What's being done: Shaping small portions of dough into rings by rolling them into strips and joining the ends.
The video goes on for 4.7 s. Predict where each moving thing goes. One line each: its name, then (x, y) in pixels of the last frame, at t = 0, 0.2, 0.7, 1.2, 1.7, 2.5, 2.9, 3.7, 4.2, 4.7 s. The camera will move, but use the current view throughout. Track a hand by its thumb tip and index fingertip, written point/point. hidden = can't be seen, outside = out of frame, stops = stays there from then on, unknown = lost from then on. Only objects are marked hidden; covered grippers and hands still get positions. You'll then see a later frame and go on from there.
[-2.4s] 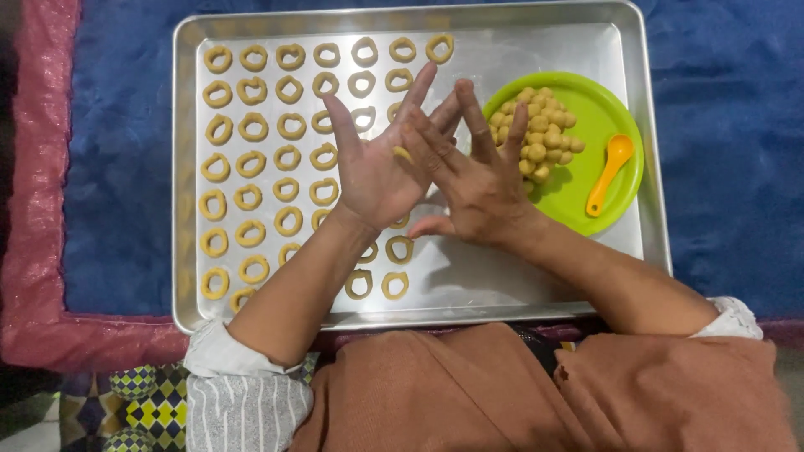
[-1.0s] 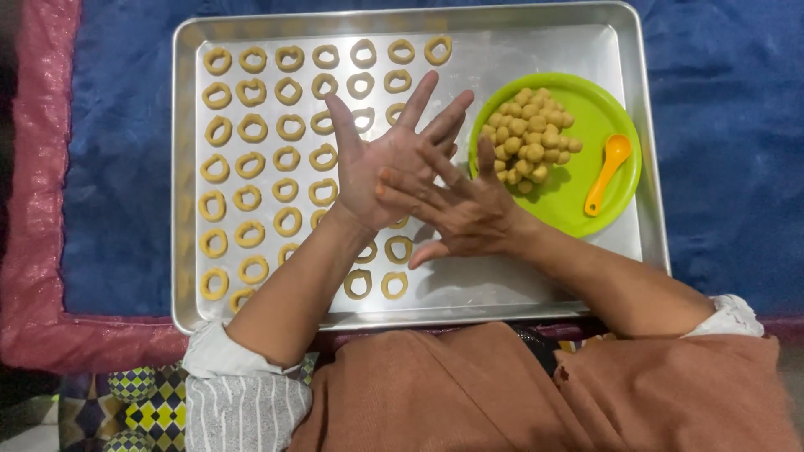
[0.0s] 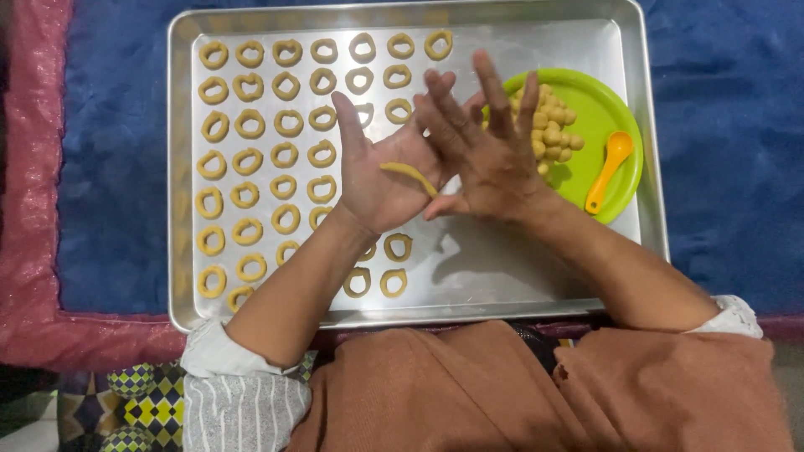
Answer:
yellow dough piece: (411, 173) (395, 167) (385, 160) hidden hidden (425, 172) (426, 127) (451, 103) (437, 81) (436, 80)
left hand: (329, 95)/(456, 79) (328, 96)/(447, 74) (326, 98)/(437, 73) (328, 99)/(440, 74) (326, 96)/(440, 71) (415, 111)/(448, 140) (433, 109)/(442, 109) (429, 126)/(423, 112) (431, 106)/(427, 95) (423, 115)/(426, 97)
right hand: (414, 224)/(407, 108) (410, 251)/(386, 150) (394, 249)/(380, 157) (393, 267)/(373, 173) (389, 265)/(373, 172) (437, 146)/(440, 138) (432, 156)/(439, 117) (489, 107)/(476, 102) (457, 88)/(451, 86) (446, 97)/(446, 93)

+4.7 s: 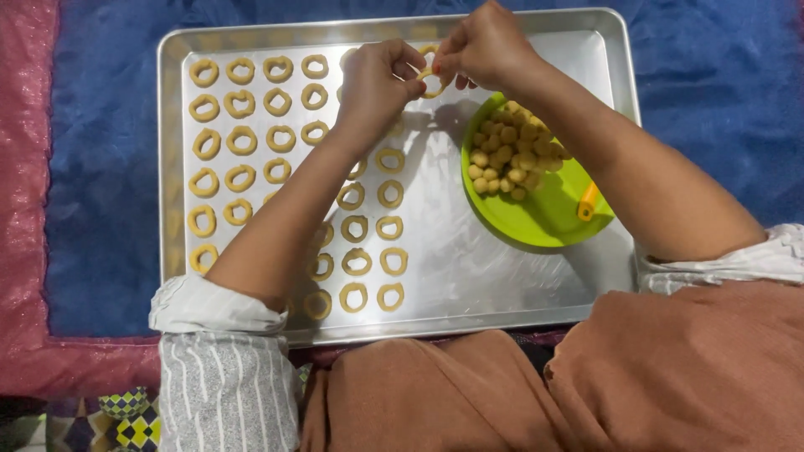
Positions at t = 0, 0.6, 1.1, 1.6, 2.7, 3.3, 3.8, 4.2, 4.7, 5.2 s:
yellow dough piece: hidden hidden hidden hidden hidden (410, 125) hidden hidden hidden (391, 136)
left hand: (419, 88)/(421, 71) (415, 87)/(413, 77) (402, 80)/(409, 74) (396, 75)/(410, 67) (361, 50)/(427, 23) (330, 59)/(415, 27) (344, 65)/(436, 43) (340, 65)/(431, 36) (339, 56)/(430, 34) (330, 59)/(431, 26)
right hand: (439, 72)/(439, 69) (439, 82)/(436, 76) (436, 88)/(437, 83) (442, 82)/(447, 75) (425, 149)/(418, 107) (405, 211)/(394, 124) (408, 194)/(397, 107) (400, 211)/(385, 127) (404, 216)/(383, 135) (407, 219)/(389, 135)

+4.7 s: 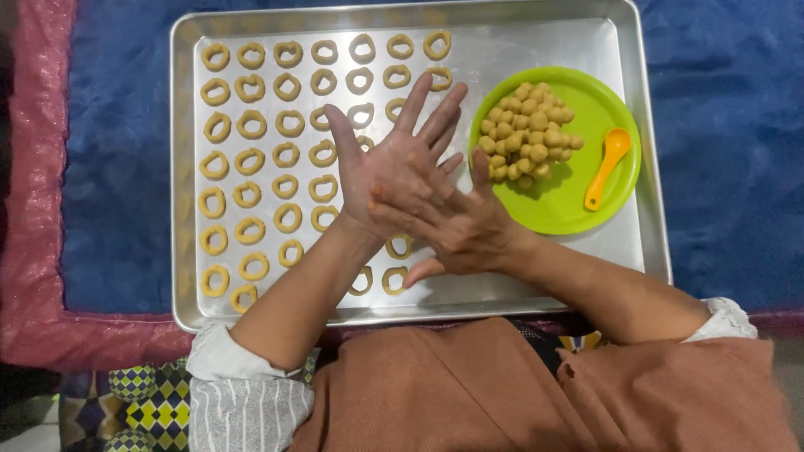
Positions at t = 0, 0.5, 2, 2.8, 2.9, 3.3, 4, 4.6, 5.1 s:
yellow dough piece: hidden (382, 194) (384, 171) (388, 177) (389, 178) (412, 188) (406, 184) (401, 181) (411, 176)
left hand: (325, 107)/(429, 74) (314, 111)/(430, 71) (318, 108)/(432, 71) (318, 105)/(433, 73) (324, 110)/(443, 76) (330, 111)/(449, 84) (323, 109)/(435, 78) stops
right hand: (395, 273)/(374, 190) (398, 277)/(380, 189) (393, 259)/(382, 168) (397, 272)/(373, 188) (399, 257)/(383, 165) (406, 241)/(409, 129) (395, 281)/(375, 195) (401, 253)/(388, 151) (393, 261)/(375, 175)

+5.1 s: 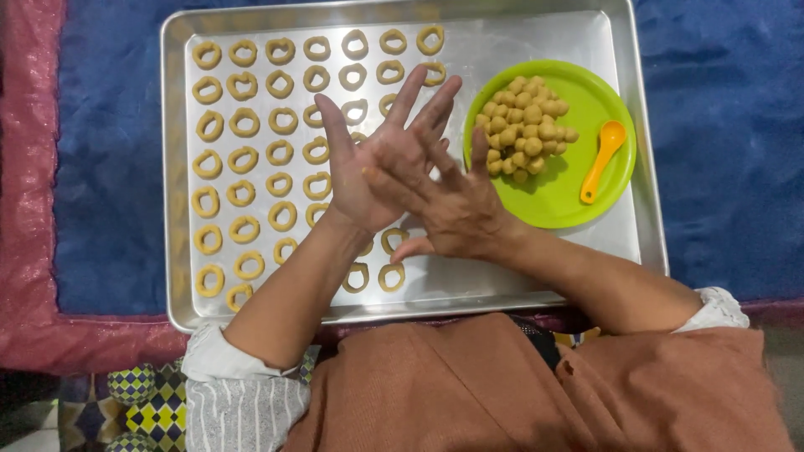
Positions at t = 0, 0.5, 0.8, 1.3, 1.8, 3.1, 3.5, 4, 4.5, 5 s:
yellow dough piece: (404, 174) (416, 168) (426, 179) (410, 139) (415, 128) (435, 122) (434, 128) (436, 140) (429, 139) (432, 134)
left hand: (314, 105)/(426, 70) (351, 113)/(451, 92) (423, 126)/(461, 131) (398, 100)/(416, 106) (389, 102)/(402, 89) (421, 126)/(422, 114) (430, 127)/(429, 122) (424, 139)/(428, 124) (410, 134)/(414, 125) (394, 123)/(401, 114)
right hand: (388, 259)/(368, 173) (407, 170)/(409, 150) (433, 144)/(435, 134) (410, 171)/(423, 133) (447, 146)/(443, 116) (453, 121)/(443, 104) (437, 121)/(437, 114) (443, 129)/(445, 123) (442, 124)/(437, 126) (463, 109)/(453, 112)

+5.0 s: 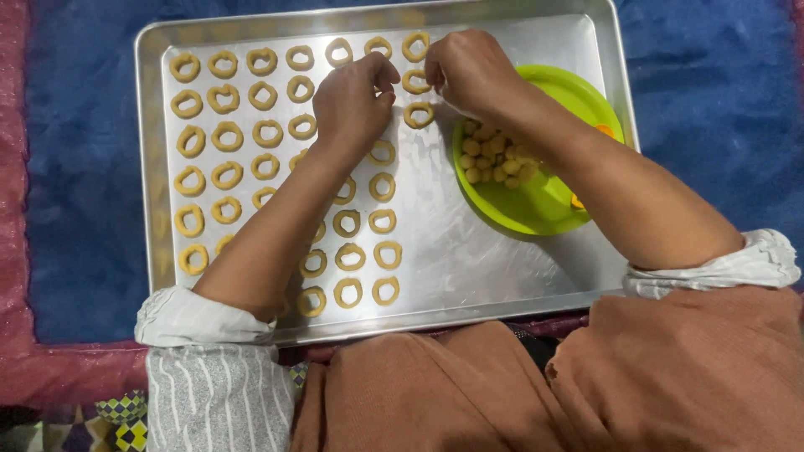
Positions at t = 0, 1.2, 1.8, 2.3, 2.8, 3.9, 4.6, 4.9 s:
left hand: (382, 93)/(388, 83) (335, 69)/(367, 55) (291, 87)/(374, 51) (302, 92)/(394, 60) (305, 94)/(401, 68) (304, 93)/(401, 65) (300, 95)/(396, 67) (299, 94)/(394, 66)
right hand: (447, 81)/(437, 83) (479, 107)/(486, 94) (376, 252)/(360, 162) (372, 230)/(366, 144) (371, 211)/(375, 121) (373, 238)/(361, 157) (376, 236)/(364, 151) (368, 227)/(363, 137)

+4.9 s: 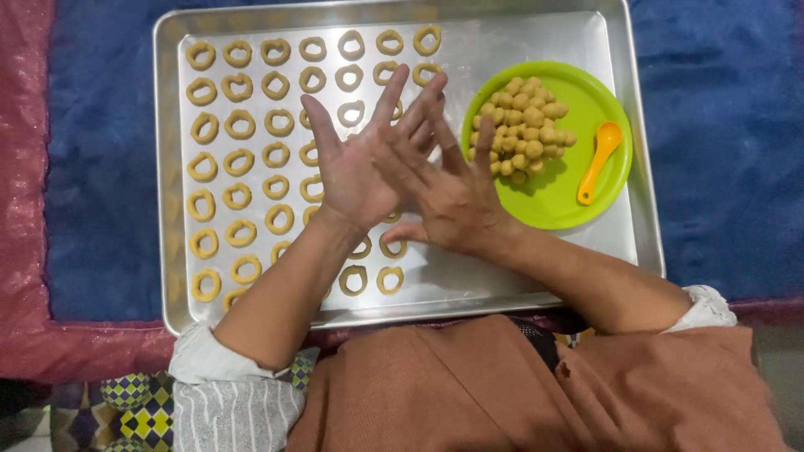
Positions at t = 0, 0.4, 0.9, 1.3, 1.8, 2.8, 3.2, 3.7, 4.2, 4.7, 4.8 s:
yellow dough piece: hidden (376, 161) (377, 158) hidden hidden hidden (381, 162) (364, 175) (376, 163) (360, 170) (358, 172)
left hand: (300, 101)/(408, 65) (302, 100)/(413, 69) (305, 102)/(412, 73) (307, 100)/(422, 71) (300, 100)/(411, 69) (307, 96)/(422, 69) (317, 98)/(437, 77) (315, 100)/(426, 75) stops
right hand: (373, 240)/(370, 146) (396, 253)/(378, 164) (384, 243)/(374, 150) (388, 263)/(365, 177) (387, 269)/(355, 188) (387, 273)/(358, 190) (393, 240)/(383, 136) (384, 268)/(361, 181) (381, 250)/(365, 157) (381, 266)/(362, 172) (379, 261)/(360, 172)

